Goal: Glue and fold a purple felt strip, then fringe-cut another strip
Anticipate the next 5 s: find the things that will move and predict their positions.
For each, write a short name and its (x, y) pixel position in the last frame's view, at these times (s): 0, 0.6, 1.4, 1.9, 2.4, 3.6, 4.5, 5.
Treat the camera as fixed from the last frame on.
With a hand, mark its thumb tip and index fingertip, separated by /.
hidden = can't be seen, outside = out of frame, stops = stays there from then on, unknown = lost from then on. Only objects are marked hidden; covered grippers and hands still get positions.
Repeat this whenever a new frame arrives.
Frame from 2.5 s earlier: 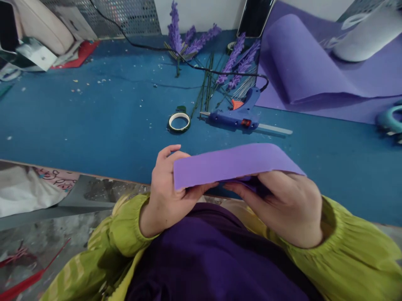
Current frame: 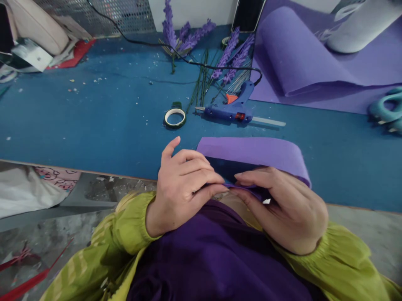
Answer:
purple felt strip: (290, 156) (300, 149) (300, 169) (284, 164) (279, 163) (235, 152) (244, 152) (246, 151)
blue hot glue gun: (232, 111) (232, 111) (232, 111) (233, 110) (257, 101) (256, 176) (261, 178) (265, 181)
left hand: (230, 185)/(222, 183) (221, 175)/(217, 177) (204, 165)/(204, 165) (201, 160)/(204, 160) (201, 160)/(203, 159) (195, 155)/(197, 155) stops
right hand: (235, 185)/(237, 180) (238, 199)/(247, 153) unknown

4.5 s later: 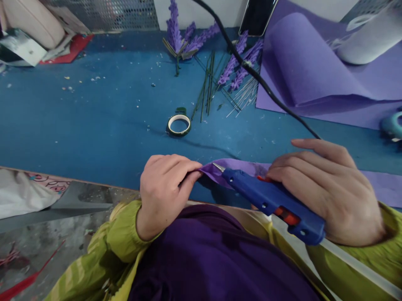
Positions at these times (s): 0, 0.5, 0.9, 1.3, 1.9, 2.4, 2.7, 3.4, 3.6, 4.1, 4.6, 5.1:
purple felt strip: (254, 169) (257, 169) (252, 170) (255, 169) (258, 171) (264, 170) (266, 170) (267, 169) (280, 168) (281, 182) (287, 184) (321, 186)
blue hot glue gun: (275, 201) (279, 204) (265, 208) (273, 204) (281, 206) (284, 203) (287, 203) (288, 200) (319, 202) (240, 127) stops
left hand: (200, 169)/(201, 168) (199, 169)/(201, 169) (200, 169)/(202, 169) (200, 169)/(202, 169) (199, 169)/(201, 169) (198, 170)/(200, 169) (197, 170)/(199, 169) (196, 170)/(199, 169) (197, 170)/(199, 168) (200, 172)/(202, 172) (203, 175)/(202, 176) (206, 183)/(203, 182)
right hand: (276, 175)/(265, 181) (280, 178)/(272, 185) (266, 178)/(257, 186) (274, 178)/(266, 185) (284, 180)/(272, 186) (287, 181)/(279, 186) (291, 182)/(284, 188) (289, 183)/(280, 184) (315, 179)/(290, 178) (256, 118)/(236, 116) (277, 110)/(254, 95) (221, 195)/(227, 160)

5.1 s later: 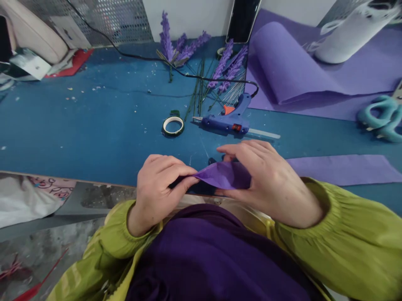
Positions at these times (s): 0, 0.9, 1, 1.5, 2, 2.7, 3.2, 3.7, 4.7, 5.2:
purple felt strip: (295, 168) (291, 169) (291, 167) (294, 169) (294, 169) (293, 170) (301, 171) (306, 171) (319, 173) (319, 175)
left hand: (200, 174)/(196, 174) (195, 173)/(193, 175) (195, 173)/(193, 176) (205, 180)/(198, 175) (208, 178)/(205, 176) (216, 180)/(213, 182) (203, 177)/(200, 173) (185, 174)/(184, 173) (174, 173)/(170, 175) (176, 178)/(176, 184)
right hand: (214, 186)/(217, 153) (222, 175)/(229, 173) (224, 172)/(225, 166) (226, 174)/(222, 178) (225, 177)/(221, 180) (224, 181)/(220, 182) (230, 180)/(225, 183) (234, 179)/(231, 181) (245, 180)/(240, 181) (245, 183)/(240, 188)

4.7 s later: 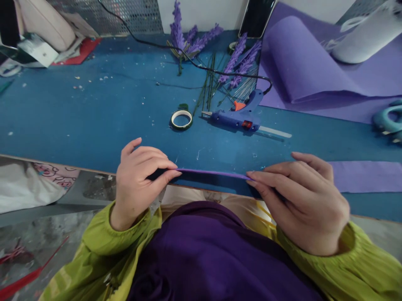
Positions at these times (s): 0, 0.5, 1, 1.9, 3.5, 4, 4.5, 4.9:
purple felt strip: (338, 175) (338, 176) (310, 169) (309, 168) (311, 170) (286, 174) (265, 177) (316, 177)
left hand: (181, 167)/(176, 169) (183, 173)/(183, 179) (172, 167)/(172, 173) unknown
right hand: (253, 178)/(249, 179) (253, 182)/(248, 186) (258, 183)/(253, 188) (275, 183)/(271, 184) (265, 185)/(258, 188) unknown

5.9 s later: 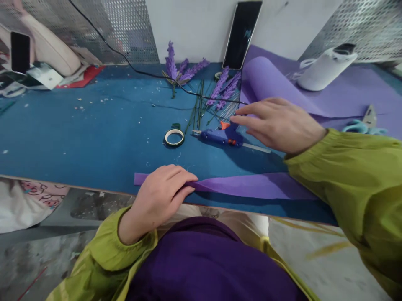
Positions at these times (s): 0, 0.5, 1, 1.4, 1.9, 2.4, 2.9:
purple felt strip: (254, 186) (247, 181) (241, 184) (230, 173) (231, 172) (234, 171) (235, 171)
blue hot glue gun: (225, 136) (230, 139) (261, 169) (256, 189) (254, 189) (260, 189) (272, 191)
right hand: (246, 126)/(230, 119) (234, 129)/(226, 125) (270, 173)/(243, 162) (253, 177)/(240, 182) (251, 176)/(242, 181) (259, 179)/(248, 182) (267, 183)/(253, 181)

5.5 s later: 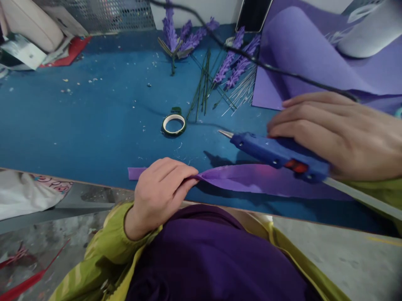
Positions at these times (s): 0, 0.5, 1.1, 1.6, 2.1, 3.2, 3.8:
purple felt strip: (261, 179) (267, 182) (247, 186) (247, 185) (238, 189) (227, 194) (250, 200)
blue hot glue gun: (283, 156) (236, 124) stops
left hand: (196, 177)/(198, 175) (202, 182)/(198, 177) (203, 183)/(201, 181) (202, 180)/(195, 184) (208, 186)/(206, 182) (223, 193)/(220, 191) (226, 198)/(224, 191)
right hand: (293, 147)/(267, 139) (242, 116)/(226, 112) (224, 206)/(229, 161) (229, 185)/(233, 183) (229, 189)/(230, 188) (231, 192)/(230, 195) (227, 191)/(230, 182)

